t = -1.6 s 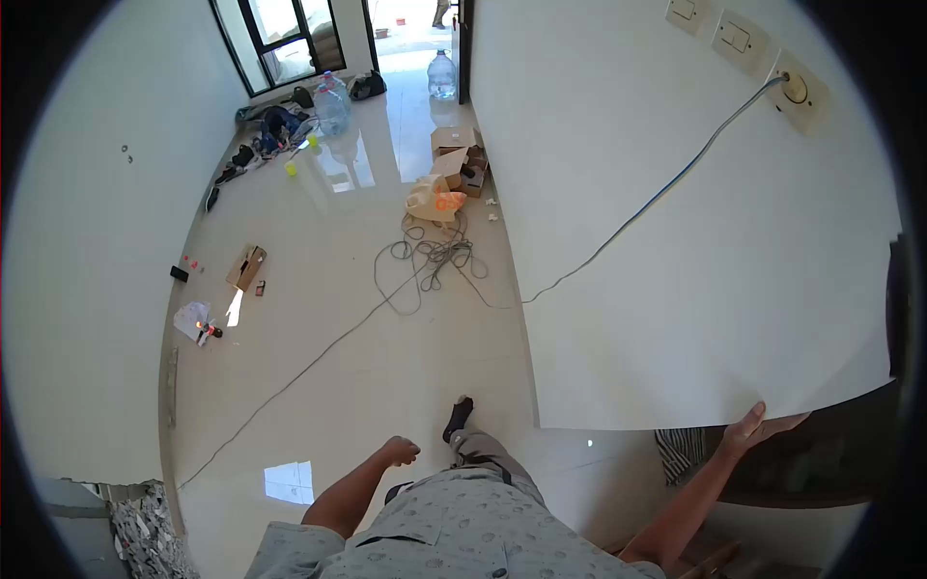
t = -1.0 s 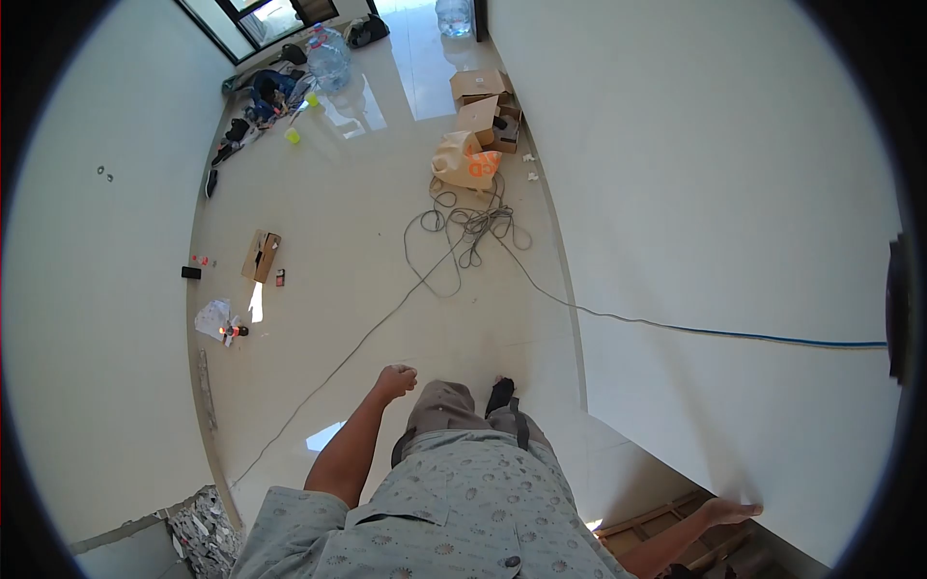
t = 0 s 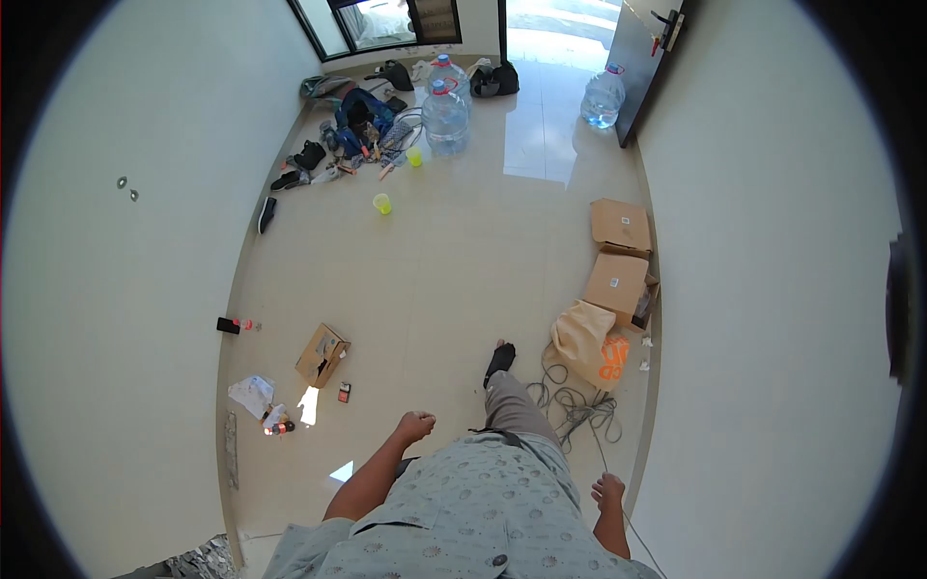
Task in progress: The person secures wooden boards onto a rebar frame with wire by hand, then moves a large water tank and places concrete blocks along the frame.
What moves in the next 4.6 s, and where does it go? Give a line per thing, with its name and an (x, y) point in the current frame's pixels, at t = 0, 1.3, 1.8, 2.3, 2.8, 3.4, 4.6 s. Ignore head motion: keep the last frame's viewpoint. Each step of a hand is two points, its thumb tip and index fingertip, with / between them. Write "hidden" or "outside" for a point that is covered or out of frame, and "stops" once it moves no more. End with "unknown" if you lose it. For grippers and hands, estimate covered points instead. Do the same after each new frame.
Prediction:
left hand: (433, 420)/(434, 423) (484, 78)/(485, 84) (497, 49)/(497, 50) (518, 7)/(518, 10) (524, 9)/(523, 13) outside outside
right hand: (604, 473)/(602, 475) (593, 102)/(592, 108) (591, 49)/(592, 53) (588, 31)/(588, 35) (568, 0)/(569, 4) outside outside

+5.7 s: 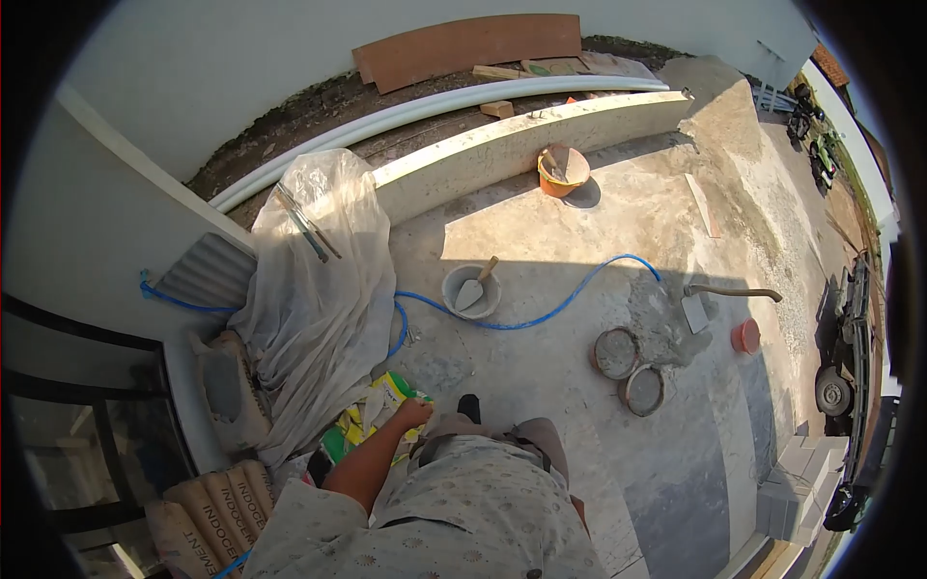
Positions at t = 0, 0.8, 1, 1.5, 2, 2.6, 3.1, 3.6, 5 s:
left hand: (431, 411)/(429, 413) (499, 285)/(500, 284) (491, 226)/(492, 229) (472, 198)/(476, 203) (437, 198)/(443, 200) (391, 201)/(395, 202) (304, 103)/(306, 107) (327, 140)/(332, 137) (151, 245)/(154, 244)
right hand: (559, 498)/(559, 494) (635, 210)/(633, 213) (616, 202)/(614, 206) (544, 116)/(543, 120) (440, 74)/(439, 77) (450, 78)/(451, 82) (340, 57)/(339, 61) (332, 81)/(333, 82) (132, 216)/(134, 218)

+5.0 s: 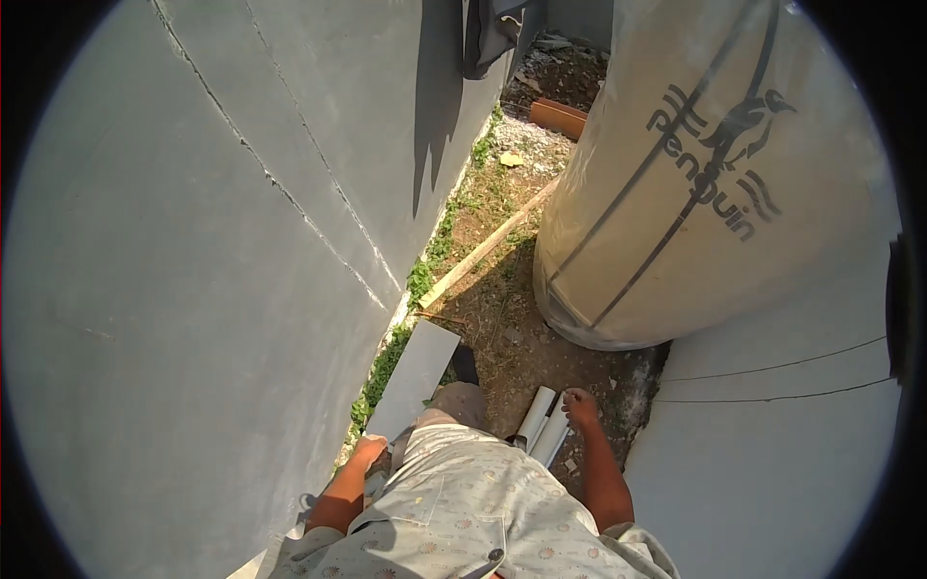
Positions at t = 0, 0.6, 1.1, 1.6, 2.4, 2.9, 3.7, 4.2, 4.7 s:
left hand: (385, 439)/(387, 443) (435, 217)/(437, 223) (467, 150)/(466, 156) (541, 80)/(541, 85) (536, 70)/(536, 73) (567, 53)/(566, 56) (636, 49)/(636, 49) (656, 57)/(654, 58) (650, 95)/(649, 97)
right hand: (567, 396)/(565, 392) (544, 212)/(543, 212) (556, 98)/(556, 98) (583, 67)/(587, 69) (632, 60)/(634, 62) (627, 56)/(633, 60) (645, 68)/(643, 68) (642, 56)/(640, 57) (633, 77)/(632, 78)

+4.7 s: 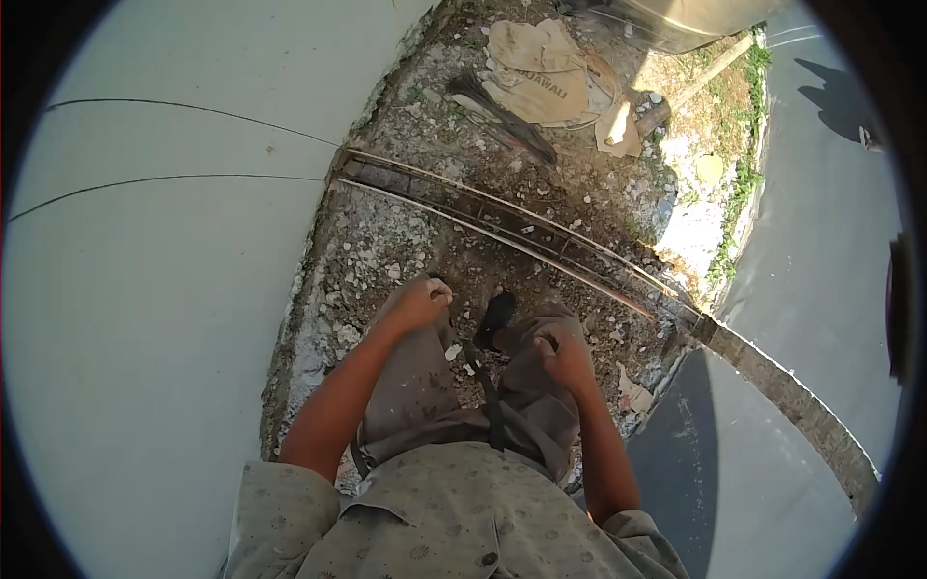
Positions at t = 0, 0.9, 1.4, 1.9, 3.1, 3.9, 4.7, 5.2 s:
long brown wooden board: (521, 211) (531, 213) (546, 225) (563, 231) (574, 234) (595, 251) stops
long brown wooden board: (503, 239) (517, 243) (527, 252) (541, 258) (537, 266) (533, 259) stops
left hand: (448, 298)/(445, 296) (502, 244)/(533, 211) (517, 251)/(537, 211) (562, 237)/(553, 218) (572, 225)/(563, 216) (587, 212)/(586, 218) (596, 195)/(597, 197) (581, 299)/(584, 300)
right hand: (541, 340)/(541, 337) (614, 294)/(616, 291) (602, 347)/(606, 343) (572, 299)/(573, 297) (563, 283)/(565, 282) (559, 300)/(565, 295) stops

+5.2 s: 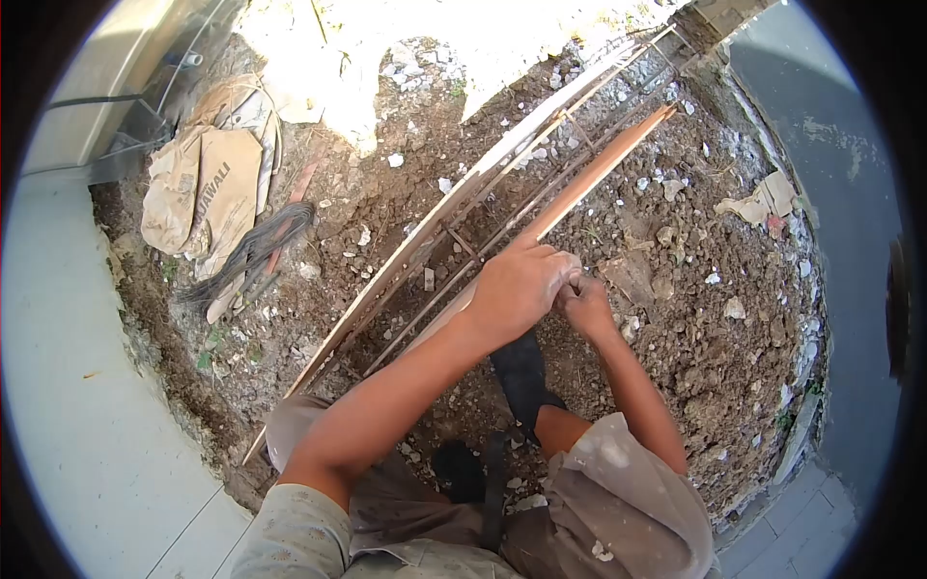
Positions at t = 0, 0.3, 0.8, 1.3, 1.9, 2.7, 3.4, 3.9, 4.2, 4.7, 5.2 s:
long brown wooden board: (508, 253) (508, 253) (508, 253) (508, 253) (508, 253) (508, 253) (508, 253) (508, 253) (508, 253) (489, 286) (578, 194)
thin piece of tie wire: (571, 284) (557, 297) (556, 310) (569, 302) (537, 280) (564, 314) (548, 243) (551, 260) (545, 256) (527, 264) (529, 246)
left hand: (565, 277)/(572, 267) (546, 320)/(549, 316) (544, 320)/(550, 305) (541, 287)/(550, 284) (527, 273)/(537, 269) (555, 318)/(563, 315) (532, 272)/(544, 282) (546, 296)/(548, 304) (533, 267)/(540, 281) (514, 253)/(515, 263) (539, 240)/(535, 241)
right hand: (559, 289)/(553, 281) (563, 282)/(558, 282) (563, 310)/(563, 314) (575, 308)/(573, 308) (591, 318)/(590, 297) (549, 240)/(538, 222) (561, 244)/(557, 232) (552, 245)/(549, 234) (557, 246)/(552, 239) (531, 280)/(526, 275) (517, 282)/(517, 272)

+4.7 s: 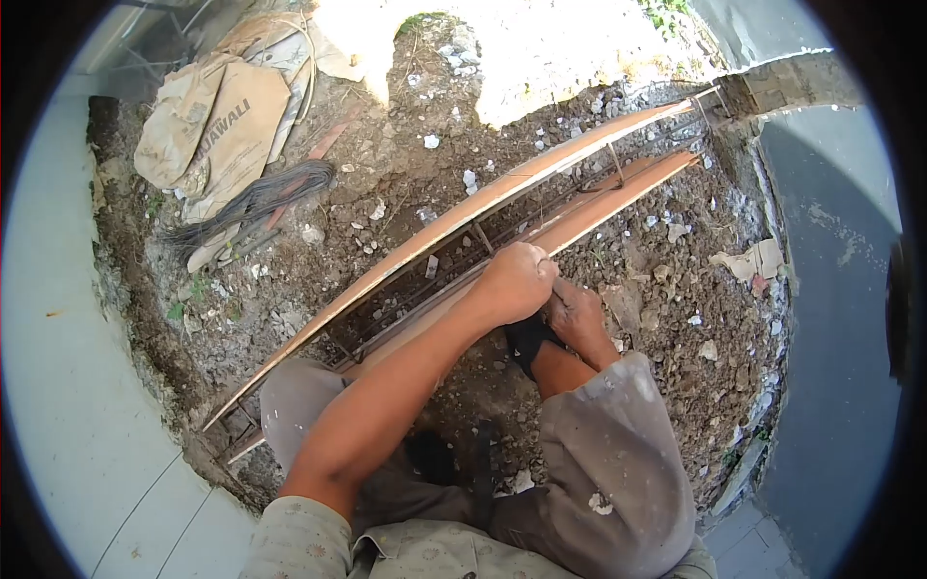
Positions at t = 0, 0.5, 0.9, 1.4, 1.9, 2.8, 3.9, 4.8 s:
long brown wooden board: (482, 284) (588, 215) (631, 189) (492, 279) (528, 253) (508, 274) (538, 254) (544, 249)
thin piece of tie wire: (553, 278) (561, 262) (568, 249) (546, 244) (551, 262) (595, 253) (556, 259) (556, 251)
left hand: (550, 267)/(544, 275) (574, 259)/(566, 259) (583, 229)/(578, 226) (515, 199)/(517, 180) (543, 248)/(545, 246) (602, 238)/(599, 248) (533, 261)/(544, 213) (534, 263)/(541, 237)
right hand: (551, 292)/(546, 286) (541, 293)/(542, 283) (553, 283)/(541, 261) (547, 286)/(536, 269) (554, 278)/(556, 274) (550, 284)/(545, 268) (568, 264)/(567, 252) (578, 261)/(578, 267)

